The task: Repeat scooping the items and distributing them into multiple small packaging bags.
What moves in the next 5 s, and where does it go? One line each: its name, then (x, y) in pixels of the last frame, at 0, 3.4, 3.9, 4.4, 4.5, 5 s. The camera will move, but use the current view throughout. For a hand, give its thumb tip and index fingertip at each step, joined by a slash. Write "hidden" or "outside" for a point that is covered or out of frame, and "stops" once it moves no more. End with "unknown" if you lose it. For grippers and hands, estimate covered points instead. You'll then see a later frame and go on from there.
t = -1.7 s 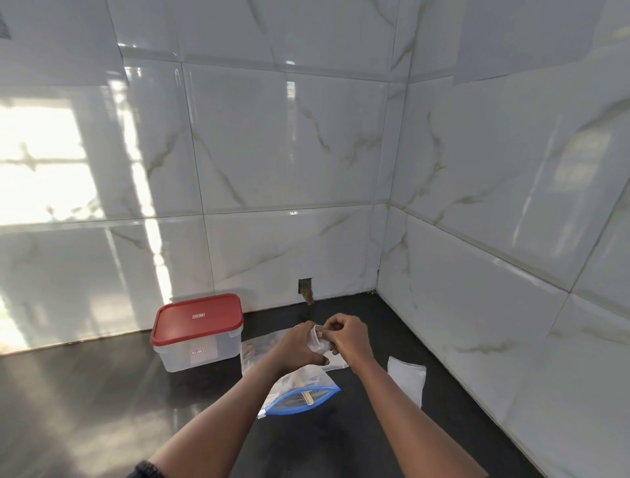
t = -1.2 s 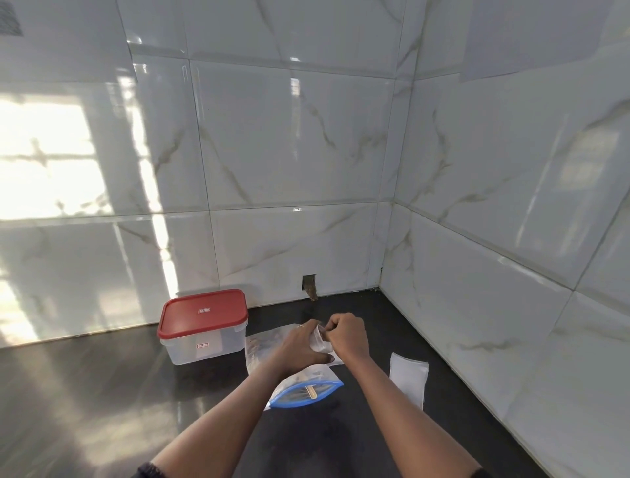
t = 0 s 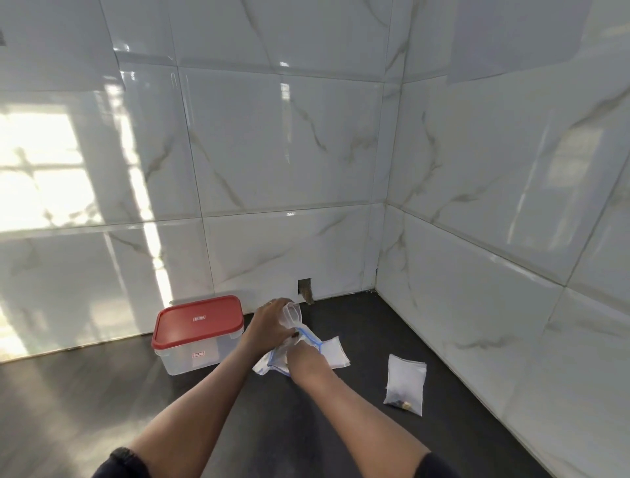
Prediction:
small white packaging pouch: (290, 315) (263, 320) (271, 319) (278, 313) stops
small wooden spoon: hidden (272, 354) (275, 354) (285, 352) (288, 349) (314, 333)
left hand: (292, 329)/(290, 303) (275, 338)/(264, 310) (279, 336)/(272, 310) (283, 331)/(277, 306) stops
right hand: (295, 357)/(295, 351) (277, 349)/(279, 349) (275, 343)/(277, 344) (288, 340)/(293, 341) (294, 337)/(299, 338) (339, 326)/(332, 327)

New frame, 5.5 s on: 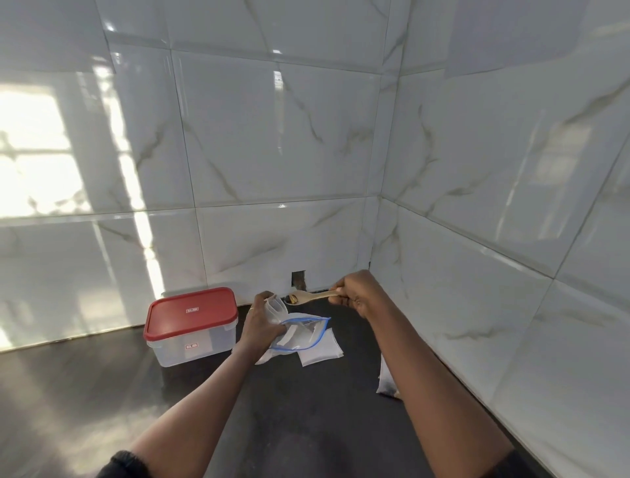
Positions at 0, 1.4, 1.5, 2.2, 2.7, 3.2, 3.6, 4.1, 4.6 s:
clear zip bag with blue seal: (298, 333) (288, 331) (281, 334) (284, 336) (280, 338) (282, 340) (283, 339) (281, 331) (284, 324)
small white packaging pouch: (276, 309) (262, 309) (262, 309) (261, 310) (255, 311) (259, 311) (260, 311) (259, 302) (258, 300)
small wooden spoon: (310, 296) (301, 329) (288, 331) (267, 344) (262, 346) (264, 347) (263, 344) (268, 337) (290, 328)
left hand: (288, 329)/(274, 296) (273, 326)/(261, 300) (272, 326)/(260, 300) (273, 324)/(262, 298) (267, 327)/(258, 297) (268, 327)/(260, 298) (272, 326)/(263, 297) (266, 321)/(259, 293) (272, 314)/(260, 296)
right hand: (343, 292)/(333, 294) (317, 309)/(310, 311) (302, 317)/(296, 316) (274, 336)/(273, 335) (259, 335)/(257, 338) (267, 336)/(265, 337) (271, 328)/(270, 334) (273, 332)/(273, 329) (309, 321)/(303, 316)

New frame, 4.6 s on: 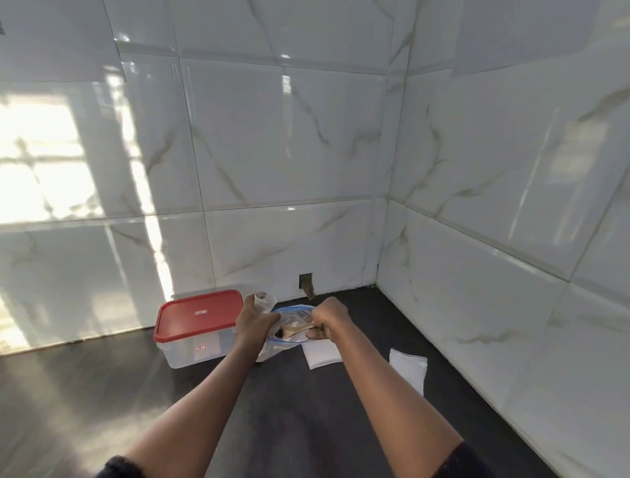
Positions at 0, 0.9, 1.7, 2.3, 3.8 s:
clear zip bag with blue seal: (289, 326) (299, 335) (287, 335) (286, 345) (276, 350)
small white packaging pouch: (264, 303) (276, 313) (266, 310) (259, 318) (252, 321)
small wooden spoon: (296, 330) (299, 301) (298, 318) (267, 352) (257, 361)
left hand: (278, 316)/(266, 299) (291, 331)/(277, 301) (281, 324)/(269, 300) (272, 334)/(265, 309) (266, 337)/(257, 309)
right hand: (315, 324)/(309, 318) (327, 293)/(317, 293) (316, 323)/(306, 318) (274, 346)/(274, 343) (263, 333)/(263, 333)

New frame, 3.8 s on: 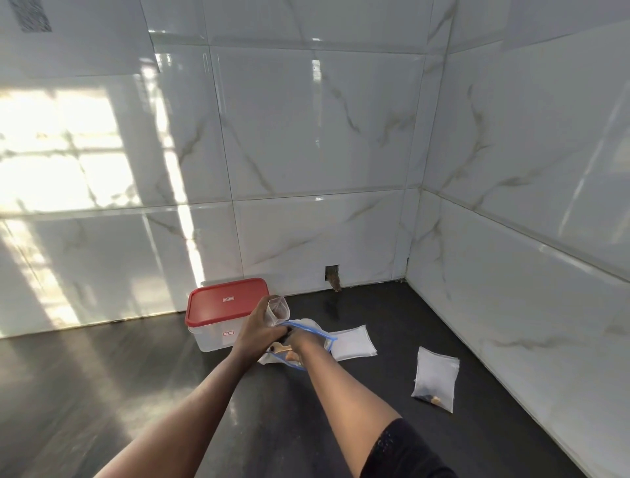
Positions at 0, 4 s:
small white packaging pouch: (278, 310) (291, 308)
small wooden spoon: (282, 350) (295, 341)
left hand: (291, 327)/(282, 299) (301, 319)/(295, 295)
right hand: (288, 323)/(289, 323) (306, 326)/(292, 317)

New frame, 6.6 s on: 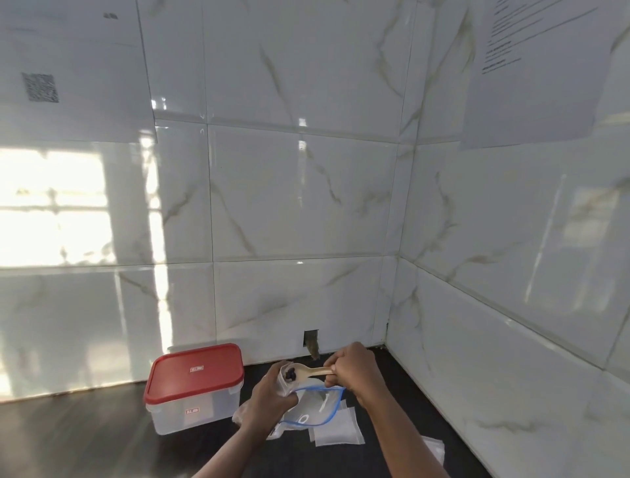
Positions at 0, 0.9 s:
right hand: (331, 368)/(327, 363) (331, 352)/(320, 344)

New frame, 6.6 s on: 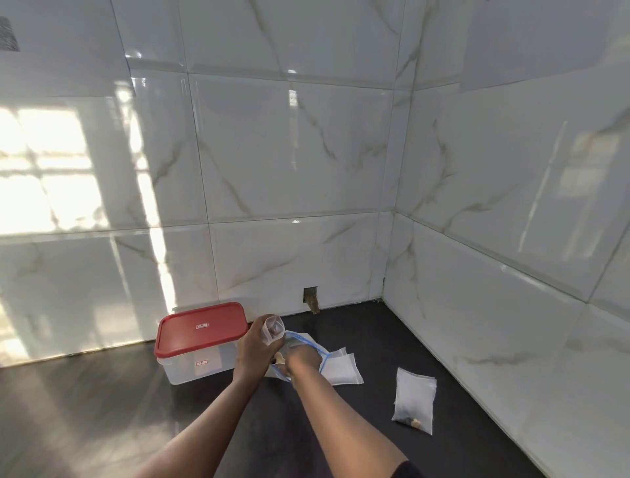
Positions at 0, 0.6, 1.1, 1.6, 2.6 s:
clear zip bag with blue seal: (299, 353) (306, 350) (313, 360) (308, 359) (307, 357)
small white packaging pouch: (273, 329) (277, 327) (288, 338) stops
small wooden spoon: (281, 359) (321, 350) (317, 329) (305, 332) (317, 360)
left hand: (284, 336)/(277, 317) (292, 334)/(280, 315) (303, 352)/(289, 324) (300, 349)/(291, 323) (298, 353)/(291, 327)
right hand: (289, 345)/(287, 346) (344, 345)/(337, 345) (345, 324)/(337, 324) (320, 322)/(315, 313) (332, 347)/(334, 342)

